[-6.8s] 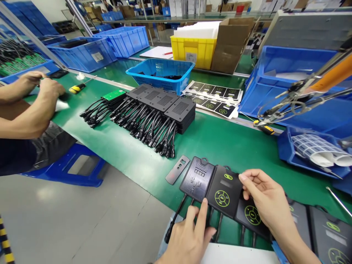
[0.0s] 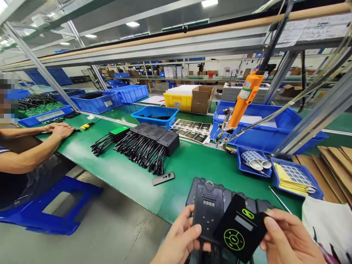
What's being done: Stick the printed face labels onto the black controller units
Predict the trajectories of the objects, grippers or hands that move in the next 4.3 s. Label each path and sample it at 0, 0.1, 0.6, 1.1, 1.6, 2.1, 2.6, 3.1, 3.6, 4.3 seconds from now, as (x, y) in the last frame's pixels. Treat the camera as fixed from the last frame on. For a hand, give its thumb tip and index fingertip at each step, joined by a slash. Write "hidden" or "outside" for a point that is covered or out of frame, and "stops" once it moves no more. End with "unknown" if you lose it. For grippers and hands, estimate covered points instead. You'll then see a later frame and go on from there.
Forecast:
black face label with green print: (240, 229) (236, 230) (230, 233) (230, 234) (232, 238) (231, 237) (231, 238) (227, 234) (202, 208) (181, 187)
black controller unit with cables: (208, 211) (213, 220) (227, 234) (229, 235) (230, 238) (231, 237) (230, 238) (227, 235) (201, 208) (181, 186)
white work glove: (330, 229) (330, 229) (330, 229) (330, 229) (330, 229) (330, 229) (330, 229) (330, 229) (329, 213) (252, 217)
left hand: (204, 224)/(204, 210) (214, 242)/(214, 216) (220, 263)/(220, 217) (221, 257)/(220, 218) (224, 261)/(222, 220) (224, 261)/(222, 220) (223, 261)/(219, 220) (218, 257)/(215, 218) unknown
right hand: (264, 218)/(268, 215) (255, 211)/(257, 208) (245, 211)/(246, 209) (244, 213)/(246, 211) (244, 214)/(247, 213) (243, 214)/(246, 214) (241, 213)/(243, 213) (239, 210)/(244, 204) (310, 215)/(315, 210) (235, 244)/(237, 208)

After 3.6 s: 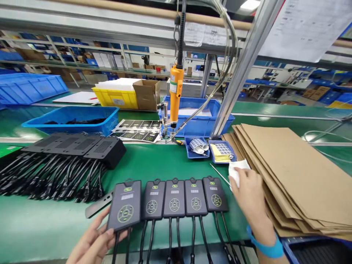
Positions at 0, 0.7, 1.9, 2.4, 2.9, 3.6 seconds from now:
black face label with green print: (154, 216) (130, 202) (131, 199) stops
black controller unit with cables: (153, 217) (130, 202) (131, 199) stops
black controller unit with cables: (215, 194) (215, 194) (215, 194) (215, 194) (215, 194) (192, 191)
white work glove: (238, 172) (199, 198) (181, 204) (210, 188) (238, 172) (238, 172)
right hand: (231, 177)/(233, 172) (191, 229)/(189, 196) (189, 223)/(171, 206) unknown

